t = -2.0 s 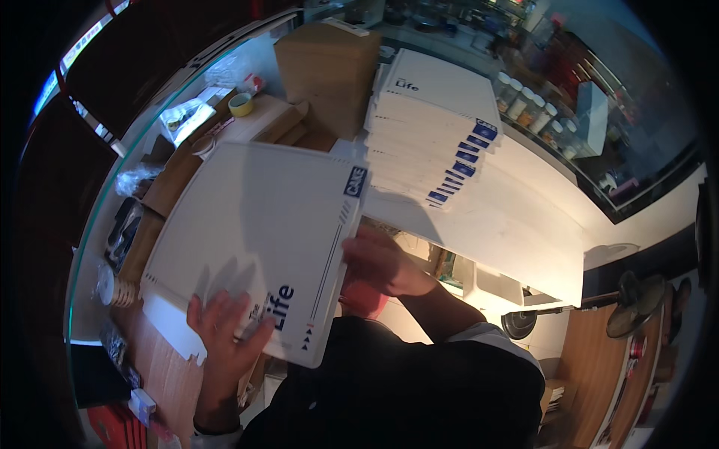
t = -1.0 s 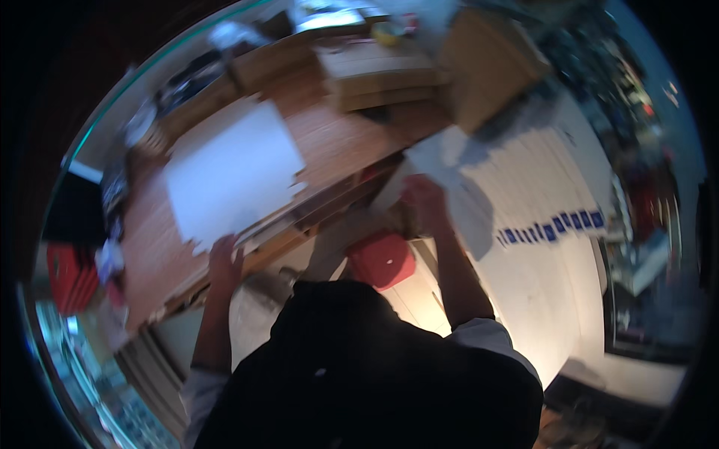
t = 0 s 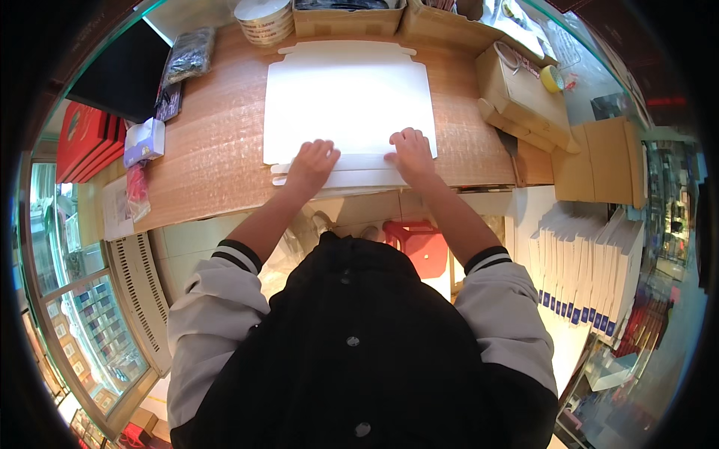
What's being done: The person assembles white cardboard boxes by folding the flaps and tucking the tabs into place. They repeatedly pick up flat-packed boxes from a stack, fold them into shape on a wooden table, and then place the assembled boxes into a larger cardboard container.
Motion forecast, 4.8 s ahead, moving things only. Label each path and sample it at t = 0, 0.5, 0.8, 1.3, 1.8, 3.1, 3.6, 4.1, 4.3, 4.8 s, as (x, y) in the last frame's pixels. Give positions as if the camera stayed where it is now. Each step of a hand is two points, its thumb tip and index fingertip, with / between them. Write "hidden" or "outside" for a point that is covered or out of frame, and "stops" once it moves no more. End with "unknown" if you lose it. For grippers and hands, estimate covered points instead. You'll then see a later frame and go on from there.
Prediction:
white die-cut cardboard box blank: (348, 107) (361, 100) (366, 94) (364, 88) (365, 82) (382, 113) (371, 102) (371, 93) (371, 91) (363, 81)
left hand: (332, 164)/(331, 161) (330, 174)/(330, 169) (336, 171)/(334, 169) (325, 150)/(317, 142) (321, 156)/(314, 163) (334, 200)/(338, 187) (326, 169)/(326, 166) (333, 168)/(332, 165) (333, 173)/(332, 170) (319, 160)/(306, 159)
right hand: (391, 153)/(393, 148) (361, 174)/(364, 170) (357, 172)/(357, 170) (387, 146)/(393, 141) (390, 151)/(395, 156) (386, 198)/(384, 193) (387, 166)/(392, 162) (390, 153)/(398, 146) (375, 165)/(379, 158) (375, 156)/(383, 154)

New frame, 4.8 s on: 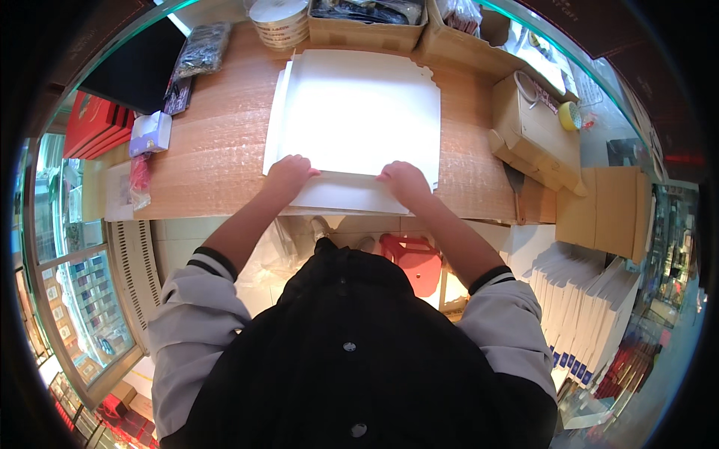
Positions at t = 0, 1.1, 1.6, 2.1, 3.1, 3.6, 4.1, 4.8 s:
white die-cut cardboard box blank: (359, 114) (364, 114) (389, 149) (361, 136) (356, 126) (357, 121) (356, 121) (362, 120)
left hand: (319, 174)/(307, 172) (341, 163)/(338, 154) (284, 171)/(303, 150) (327, 206)/(335, 196) (329, 192)/(329, 188) (321, 171)/(309, 168) (333, 171)/(324, 175) (345, 189)/(353, 170)
right hand: (376, 177)/(384, 176) (432, 155)/(430, 165) (469, 179)/(460, 169) (388, 214)/(393, 208) (358, 194)/(361, 187) (387, 179)/(394, 177) (364, 175)/(371, 178) (455, 155)/(449, 159)

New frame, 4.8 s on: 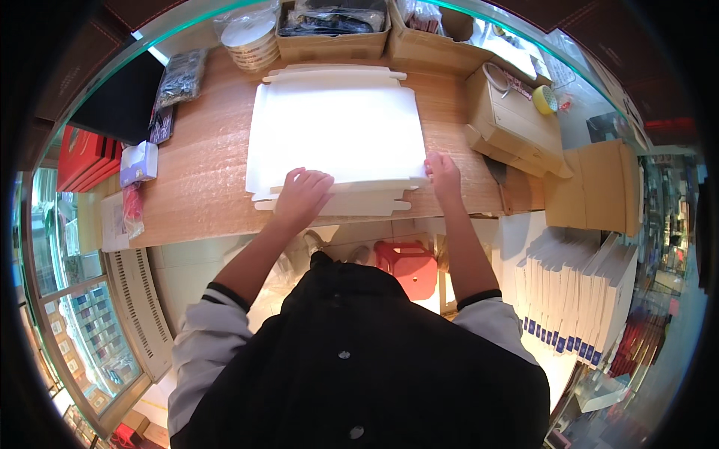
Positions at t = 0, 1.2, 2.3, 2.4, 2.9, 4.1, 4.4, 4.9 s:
white die-cut cardboard box blank: (337, 131) (341, 151) (338, 130) (336, 130) (338, 128) (341, 131) (345, 133) (346, 138)
left hand: (327, 200)/(332, 181) (306, 232)/(311, 220) (319, 194)/(314, 192) (321, 193)/(310, 191) (321, 187)/(313, 180) (312, 180)/(304, 188) (334, 181)/(328, 174) (325, 200)/(332, 192)
right hand: (432, 154)/(427, 160) (382, 226)/(380, 214) (342, 195)/(345, 192) (346, 193)/(350, 191) (352, 186)/(367, 183) (384, 171)/(390, 182) (433, 172)/(430, 169) (412, 200)/(409, 190)

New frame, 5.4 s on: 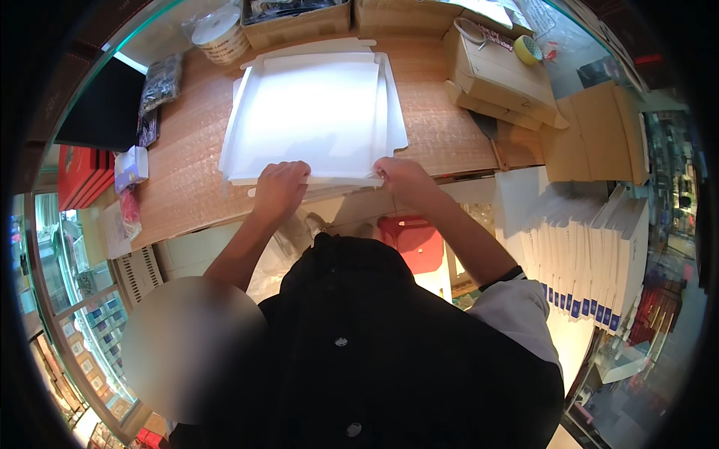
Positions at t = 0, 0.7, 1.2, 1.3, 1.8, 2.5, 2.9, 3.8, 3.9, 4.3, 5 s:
white die-cut cardboard box blank: (308, 119) (312, 122) (318, 120) (319, 120) (316, 119) (313, 118) (314, 121) (347, 114) (344, 116) (307, 115) (315, 121)
left hand: (302, 181)/(306, 173) (252, 185)/(243, 167) (254, 177)/(261, 175) (257, 183)/(259, 180) (264, 197)/(262, 197) (272, 182)/(271, 176) (283, 195)/(272, 192) (317, 201)/(317, 195) (306, 196)/(306, 194) (304, 188)/(309, 188) (218, 157)/(213, 142)
right hand: (384, 172)/(385, 174) (410, 168)/(412, 163) (413, 168)/(414, 164) (412, 168)/(410, 164) (388, 177)/(387, 174) (374, 162)/(368, 158) (375, 176)/(378, 171) (340, 192)/(339, 190) (336, 191)/(334, 189) (337, 195)/(333, 189) (391, 135)/(392, 121)

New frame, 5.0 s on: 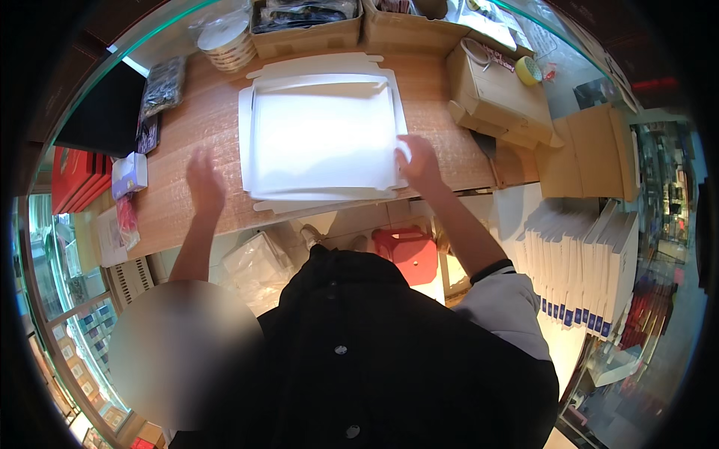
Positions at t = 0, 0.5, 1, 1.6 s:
white die-cut cardboard box blank: (322, 137) (311, 126) (319, 145) (318, 146)
left hand: (222, 168)/(217, 153) (280, 204)/(284, 209) (266, 195)/(252, 185) (259, 213)/(262, 198)
right hand: (396, 154)/(398, 140) (381, 90)/(385, 79) (383, 175)/(392, 168) (396, 191)/(387, 184)

